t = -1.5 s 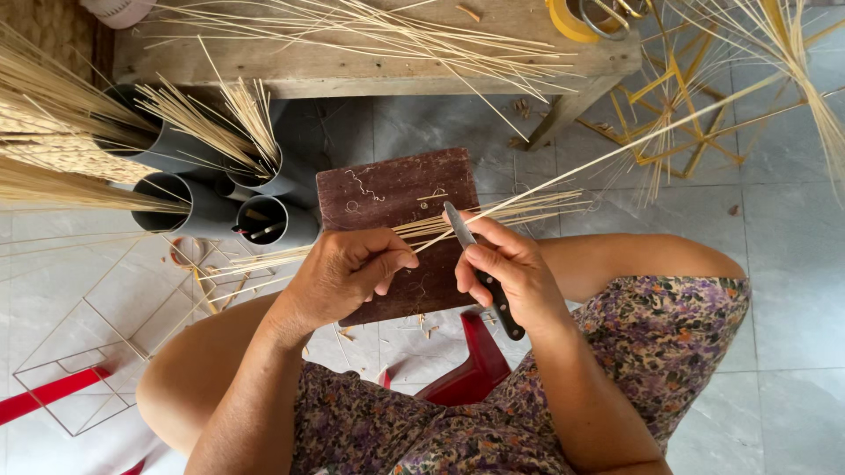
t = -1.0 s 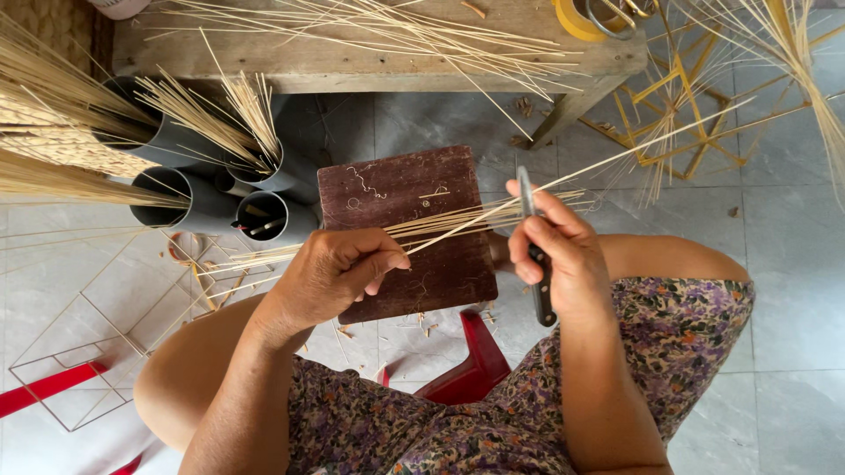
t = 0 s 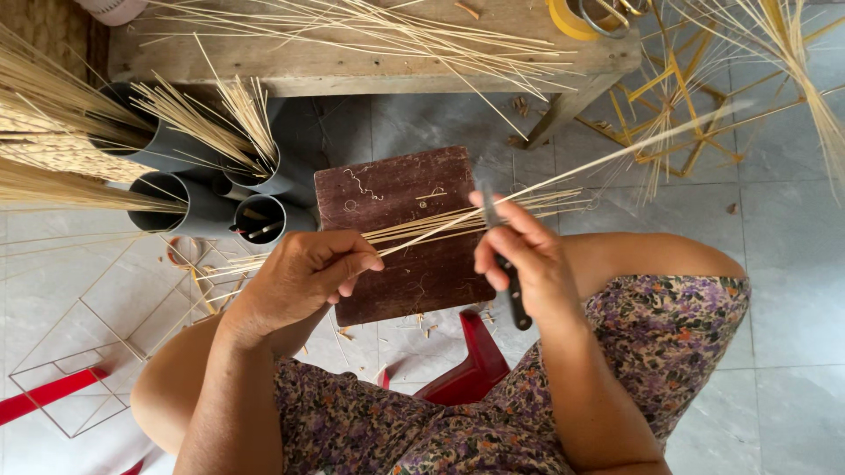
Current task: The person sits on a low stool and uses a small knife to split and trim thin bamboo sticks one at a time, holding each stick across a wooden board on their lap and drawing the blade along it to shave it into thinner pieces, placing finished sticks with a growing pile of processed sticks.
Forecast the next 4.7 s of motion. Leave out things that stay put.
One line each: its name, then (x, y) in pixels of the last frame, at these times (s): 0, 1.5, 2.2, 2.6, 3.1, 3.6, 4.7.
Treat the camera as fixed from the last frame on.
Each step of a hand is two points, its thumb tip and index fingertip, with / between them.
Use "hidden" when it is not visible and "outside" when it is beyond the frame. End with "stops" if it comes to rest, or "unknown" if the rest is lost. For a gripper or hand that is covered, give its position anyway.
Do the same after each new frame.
small black-handled knife: (504, 261) (650, 215) (462, 108) (448, 212) (437, 202) (446, 197) (676, 157)
thin bamboo stick: (482, 212) (557, 144) hidden hidden hidden hidden hidden
left hand: (369, 261)/(378, 267) (536, 412)/(546, 390) (519, 444)/(513, 423) (520, 443)/(512, 428) (502, 390)/(499, 374) (463, 316)/(460, 304) (409, 257)/(412, 210)
right hand: (498, 232)/(482, 195) (676, 170)/(657, 165) (420, 69)/(420, 65) (429, 218)/(434, 212) (424, 203)/(433, 200) (436, 202)/(443, 200) (631, 136)/(631, 132)

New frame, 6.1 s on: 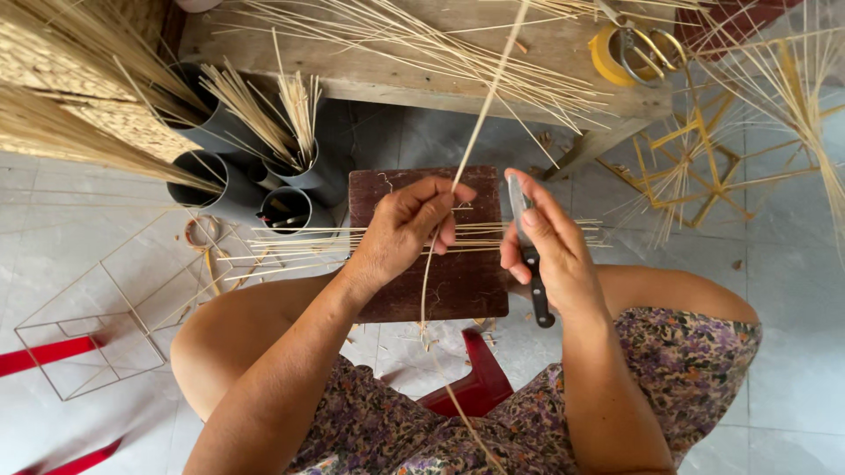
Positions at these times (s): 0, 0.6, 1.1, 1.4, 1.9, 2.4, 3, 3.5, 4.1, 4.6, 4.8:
small black-handled knife: (531, 253) (536, 257) (573, 255) (599, 250) (680, 250) (575, 251) (673, 250) (592, 258) (582, 258) (584, 255) (642, 260)
thin bamboo stick: (430, 253) (427, 256) (390, 265) (384, 267) (368, 263) (377, 267) (363, 261) stops
left hand: (448, 198)/(468, 198) (438, 250)/(449, 258) (423, 258)/(431, 264) (412, 263)/(422, 266) (395, 251)/(404, 254) (406, 263)/(413, 263) (386, 251)/(398, 250) stops
right hand: (526, 211)/(509, 175) (528, 216)/(504, 194) (572, 209)/(550, 185) (609, 206)/(587, 181) (706, 210)/(708, 174) (578, 210)/(578, 167) (698, 203)/(706, 165) (601, 223)/(590, 165) (602, 221)/(593, 169) (611, 213)/(616, 168) (686, 210)/(707, 176)

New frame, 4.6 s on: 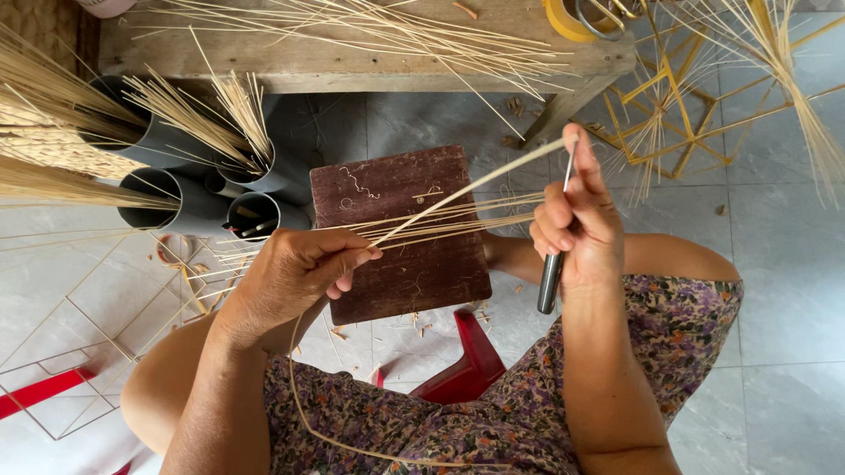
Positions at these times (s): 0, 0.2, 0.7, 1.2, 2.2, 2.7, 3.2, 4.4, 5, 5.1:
small black-handled knife: (560, 227) (619, 224) (548, 238) (534, 231) (475, 257) (493, 243) (616, 206) (620, 214) (453, 271) (463, 262)
thin bamboo stick: (337, 268) (333, 267) (357, 252) (400, 242) (393, 220) (430, 213) (400, 227) (281, 148) (379, 200) (368, 206)
left hand: (364, 255)/(374, 251) (359, 254)/(370, 251) (376, 238)/(391, 232) (415, 243)/(425, 242) (410, 209)/(420, 196) (419, 226)/(419, 219) (374, 247)/(379, 247) (291, 155)/(309, 142) (360, 202)/(368, 193) (378, 209)/(389, 202)
right hand: (582, 181)/(583, 132) (660, 167)/(677, 129) (546, 198)/(562, 136) (520, 198)/(506, 162) (462, 231)/(448, 184) (483, 207)/(467, 173) (634, 168)/(626, 137) (648, 173)/(637, 151) (439, 238)/(427, 190) (451, 228)/(437, 187)

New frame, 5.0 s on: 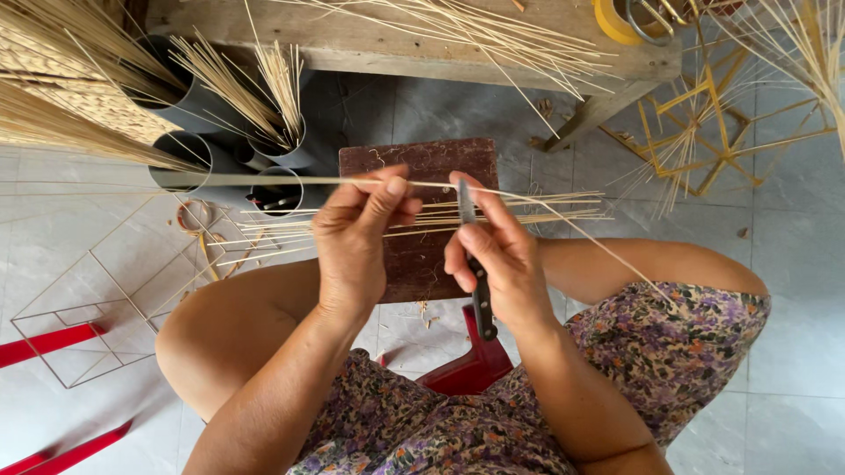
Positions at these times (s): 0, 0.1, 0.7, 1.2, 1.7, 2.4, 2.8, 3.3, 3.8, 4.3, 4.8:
small black-handled knife: (475, 261) (486, 253) (480, 257) (552, 233) (682, 220) (478, 265) (510, 252) (512, 255) (601, 224) (513, 257) (491, 247)
thin bamboo stick: (409, 183) (398, 189) (473, 194) (450, 208) (409, 213) (419, 230) (452, 214) (462, 220) (437, 223) (431, 211) (432, 218)
left hand: (391, 183)/(398, 175) (407, 193)/(418, 187) (432, 214)/(433, 193) (385, 233)/(392, 229) (352, 231)/(363, 231) (386, 238)/(397, 244) (401, 239)/(412, 228) (446, 229)/(448, 226) (419, 230)/(423, 227) (419, 221)/(417, 210) (426, 230)/(426, 217)
right hand: (465, 227)/(457, 179) (478, 219)/(467, 177) (472, 220)/(456, 189) (556, 196)/(545, 163) (730, 176)/(733, 150) (464, 238)/(445, 206) (501, 219)/(485, 185) (502, 225)/(483, 189) (617, 190)/(610, 158) (511, 249)/(525, 174) (488, 240)/(477, 198)

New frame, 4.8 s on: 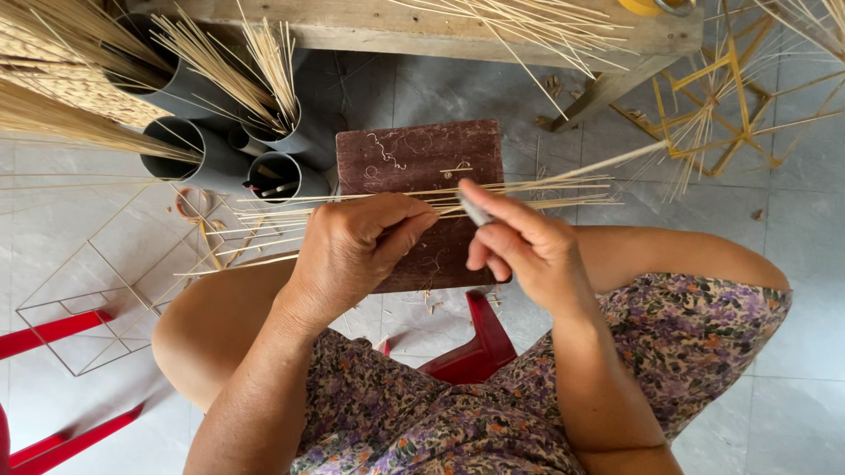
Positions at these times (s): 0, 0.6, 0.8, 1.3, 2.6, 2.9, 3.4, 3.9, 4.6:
small black-handled knife: (495, 237) (495, 257) (496, 255) (594, 230) (552, 239) (547, 224) (653, 263) (567, 230) (589, 250)
right hand: (491, 230)/(480, 186) (487, 247)/(489, 173) (483, 247)/(472, 190) (603, 205)/(611, 159) (557, 221)/(592, 144) (547, 213)/(550, 172) (682, 204)/(743, 142) (559, 207)/(583, 142) (584, 213)/(599, 162)

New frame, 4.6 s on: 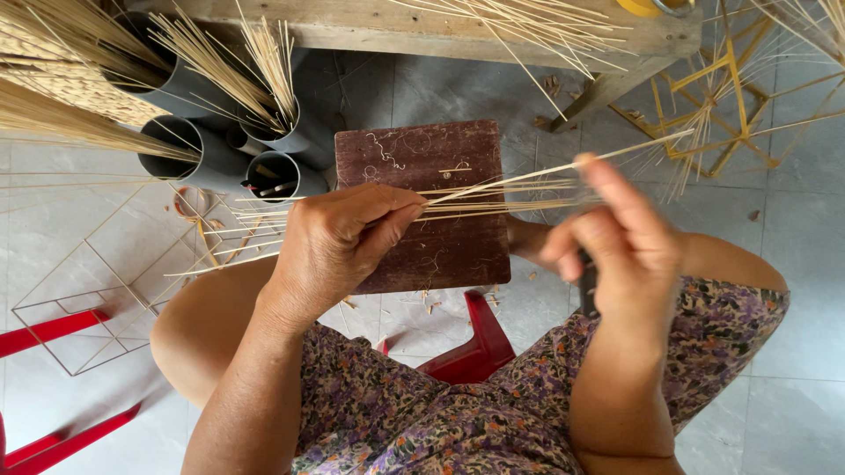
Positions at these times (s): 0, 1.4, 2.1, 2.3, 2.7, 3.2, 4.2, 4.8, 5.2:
small black-handled knife: (588, 251) (504, 250) (487, 272) (486, 275) (499, 268) (518, 258) (514, 258) (613, 224) (522, 259)
thin bamboo stick: (433, 202) (447, 203) (454, 205) (455, 201) (424, 171) (426, 186) (415, 241) (404, 235) (405, 230)
left hand: (414, 215)/(416, 198) (436, 218)/(440, 198) (436, 216)/(454, 206) (432, 214)/(454, 209) (412, 180)/(432, 185) (417, 195)/(427, 184) (456, 233)/(459, 219) (436, 232)/(436, 218) (434, 229)/(432, 213)
right hand: (583, 213)/(597, 162) (496, 239)/(518, 161) (475, 257)/(452, 224) (472, 260)/(446, 233) (434, 314)/(400, 306) (504, 233)/(492, 183) (506, 229)/(493, 201) (637, 182)/(629, 154) (516, 250)/(519, 183)

